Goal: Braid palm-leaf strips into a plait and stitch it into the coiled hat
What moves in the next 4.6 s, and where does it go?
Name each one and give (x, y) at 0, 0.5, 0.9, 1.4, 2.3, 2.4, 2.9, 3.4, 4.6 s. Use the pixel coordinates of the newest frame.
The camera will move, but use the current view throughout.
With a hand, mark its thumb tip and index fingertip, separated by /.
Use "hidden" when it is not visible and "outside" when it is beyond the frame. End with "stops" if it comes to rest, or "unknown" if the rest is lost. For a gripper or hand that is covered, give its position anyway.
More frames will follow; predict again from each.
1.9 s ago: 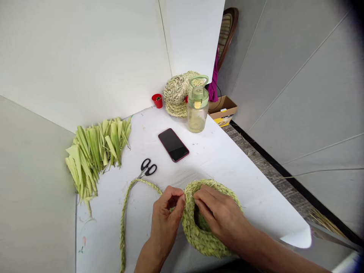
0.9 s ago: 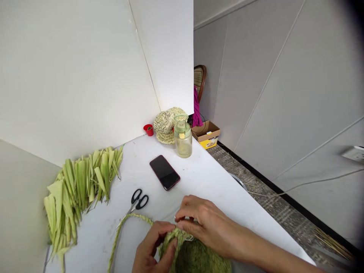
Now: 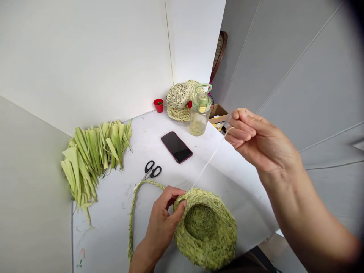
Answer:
green coiled woven hat: (205, 228) (199, 226) (201, 222) (200, 220) (198, 221) (198, 220) (198, 221) (198, 222) (202, 221)
needle with white thread: (232, 125) (251, 127) (270, 119) (192, 196) (189, 199) (189, 198) (186, 196) (185, 196) (220, 130)
left hand: (183, 200)/(183, 197) (180, 196)/(181, 193) (180, 198)/(184, 188) (178, 196)/(178, 192) (176, 193)/(176, 192) (177, 192)/(176, 193) (177, 192)/(177, 195) (177, 193)/(176, 194) (180, 197)/(178, 192)
right hand: (235, 110)/(244, 119) (245, 132)/(247, 130) (266, 122)/(274, 120) (198, 196)/(195, 206) (195, 201)/(194, 209) (195, 200)/(195, 210) (193, 199)/(192, 209) (190, 199)/(188, 206) (221, 126)/(225, 133)

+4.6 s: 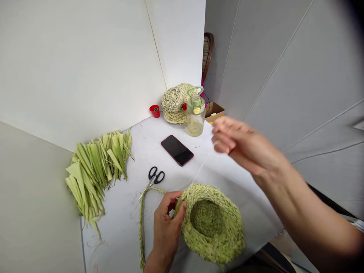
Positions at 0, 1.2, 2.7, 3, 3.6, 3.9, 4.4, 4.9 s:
needle with white thread: (215, 130) (193, 199) (184, 184) (194, 171) (194, 198) (192, 203) stops
left hand: (186, 200)/(183, 195) (185, 204)/(184, 198) (184, 207)/(189, 206) (183, 206)/(187, 206) (181, 202)/(179, 199) (182, 203)/(181, 199) stops
right hand: (216, 126)/(220, 134) (197, 202)/(198, 212) (182, 183)/(184, 187) (198, 165)/(198, 169) (198, 198)/(196, 205) (198, 204)/(196, 212) (197, 202)/(196, 213) (197, 204)/(191, 205)

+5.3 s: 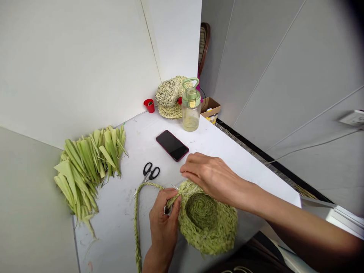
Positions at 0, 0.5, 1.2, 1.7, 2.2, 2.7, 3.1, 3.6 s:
needle with white thread: (177, 189) (184, 170) (227, 120) (193, 195) (189, 194) stops
left hand: (178, 198)/(180, 195) (183, 194)/(182, 192) (178, 194)/(181, 190) (179, 191)/(179, 187) (179, 192)/(179, 192) (179, 192)/(179, 192) (180, 192)/(181, 195) (180, 192)/(179, 197)
right hand: (184, 174)/(186, 180) (179, 163)/(182, 167) (224, 124)/(224, 126) (197, 195)/(197, 205) (194, 194)/(193, 203) (193, 195)/(192, 205) (191, 194)/(191, 204) (196, 198)/(195, 206)

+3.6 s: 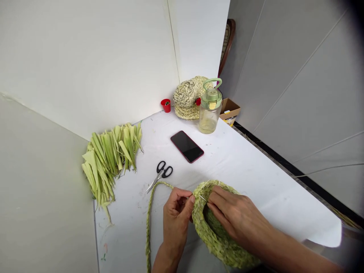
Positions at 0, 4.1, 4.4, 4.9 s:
green coiled woven hat: (221, 226) (228, 220) (225, 215) (222, 211)
long braided leaf plait: (149, 212) (145, 266) (145, 266) (149, 224)
needle with white thread: (203, 199) hidden hidden (220, 169)
left hand: (194, 195)/(192, 199) (186, 219)/(170, 199) (206, 202)/(194, 168) (195, 195)/(185, 169)
right hand: (211, 203)/(208, 211) (228, 198)/(217, 172) (224, 192)/(216, 182) (221, 188)/(220, 186)

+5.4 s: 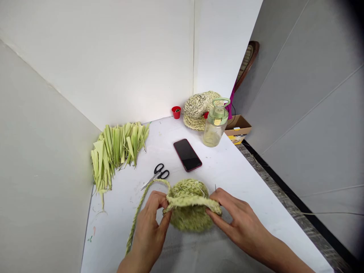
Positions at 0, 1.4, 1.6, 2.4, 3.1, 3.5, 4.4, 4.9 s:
green coiled woven hat: (191, 205) (182, 216) (177, 211) (187, 193) (194, 214) (201, 219) (171, 184) (177, 200)
long braided leaf plait: (136, 214) (135, 232) stops
needle with white thread: (216, 189) (264, 272) (240, 244) (216, 203) hidden hidden (207, 206) (258, 223)
left hand: (168, 205)/(167, 211) (177, 218)/(171, 191) (169, 208)/(163, 185) (184, 191)/(183, 170) (191, 233)/(190, 210) (196, 239)/(202, 224) (170, 194)/(168, 157) (172, 188)/(174, 178)
right hand: (210, 208)/(207, 205) (267, 270)/outside (258, 243)/(259, 263) (228, 183)/(216, 189) (202, 181)/(198, 190) (202, 176)/(199, 181) (217, 206)/(205, 200) (262, 206)/(260, 218)

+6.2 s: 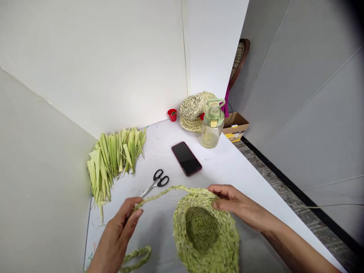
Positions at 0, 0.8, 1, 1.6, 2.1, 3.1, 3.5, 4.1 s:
green coiled woven hat: (206, 231) (207, 238) (207, 239) (210, 243) (210, 246) (211, 248) stops
long braided leaf plait: (145, 201) (166, 262) (129, 263) (137, 253) (137, 254) (140, 254) (138, 258) (138, 259)
needle with white thread: hidden hidden hidden (234, 189) (206, 219) (204, 224) (202, 224) (199, 221)
left hand: (146, 214)/(148, 210) (181, 203)/(185, 207) (181, 206)/(181, 209) (183, 205)/(181, 206) (184, 206)/(180, 214) (187, 209)/(184, 219) (183, 215)/(184, 221) (185, 219)/(185, 220)
right hand: (210, 205)/(205, 205) (211, 212)/(208, 216) (216, 202)/(212, 206) (239, 192)/(238, 190) (212, 219)/(212, 233) (210, 226)/(213, 241) (208, 228)/(210, 243) (205, 222)/(204, 236)

